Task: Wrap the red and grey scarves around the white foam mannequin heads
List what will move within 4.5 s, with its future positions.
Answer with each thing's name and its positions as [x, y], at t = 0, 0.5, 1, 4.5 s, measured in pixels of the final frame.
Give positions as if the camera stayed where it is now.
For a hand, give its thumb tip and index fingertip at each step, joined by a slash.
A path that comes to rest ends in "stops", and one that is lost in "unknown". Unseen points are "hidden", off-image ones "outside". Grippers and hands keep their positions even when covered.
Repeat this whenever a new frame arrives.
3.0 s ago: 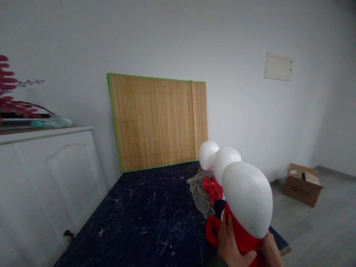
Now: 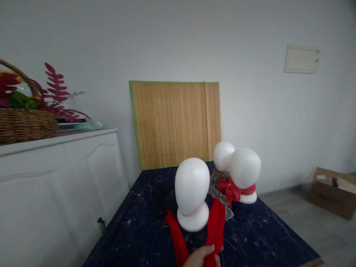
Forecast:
white foam mannequin head: [192, 189] [192, 189] [191, 190] [136, 173]
deep red scarf: [213, 237] [151, 230] [164, 222] [160, 213]
white foam mannequin head: [245, 169] [245, 169] [245, 169] [210, 186]
light red sheer scarf: [231, 190] [231, 190] [231, 190] [197, 221]
left hand: [213, 242]/[218, 253] [152, 189]/[151, 191] [164, 204]/[163, 191] [187, 247]/[186, 230]

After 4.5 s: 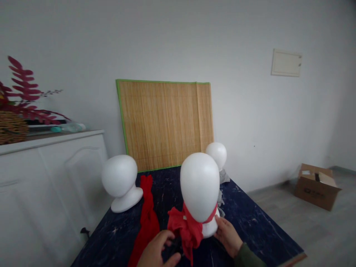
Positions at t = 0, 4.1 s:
white foam mannequin head: [200, 188] [125, 197]
light red sheer scarf: [186, 226] [158, 209]
left hand: [175, 256]/[174, 237] [130, 227]/[135, 222]
right hand: [216, 217]/[213, 221] [212, 243]/[210, 224]

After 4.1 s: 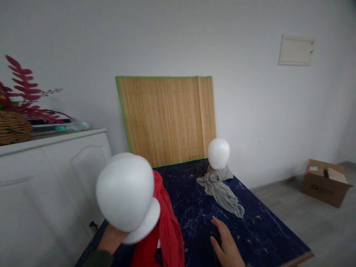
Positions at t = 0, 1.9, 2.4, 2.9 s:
white foam mannequin head: [127, 194] [101, 202] stops
white foam mannequin head: [219, 154] hidden hidden [215, 168]
grey scarf: [219, 188] hidden hidden [197, 211]

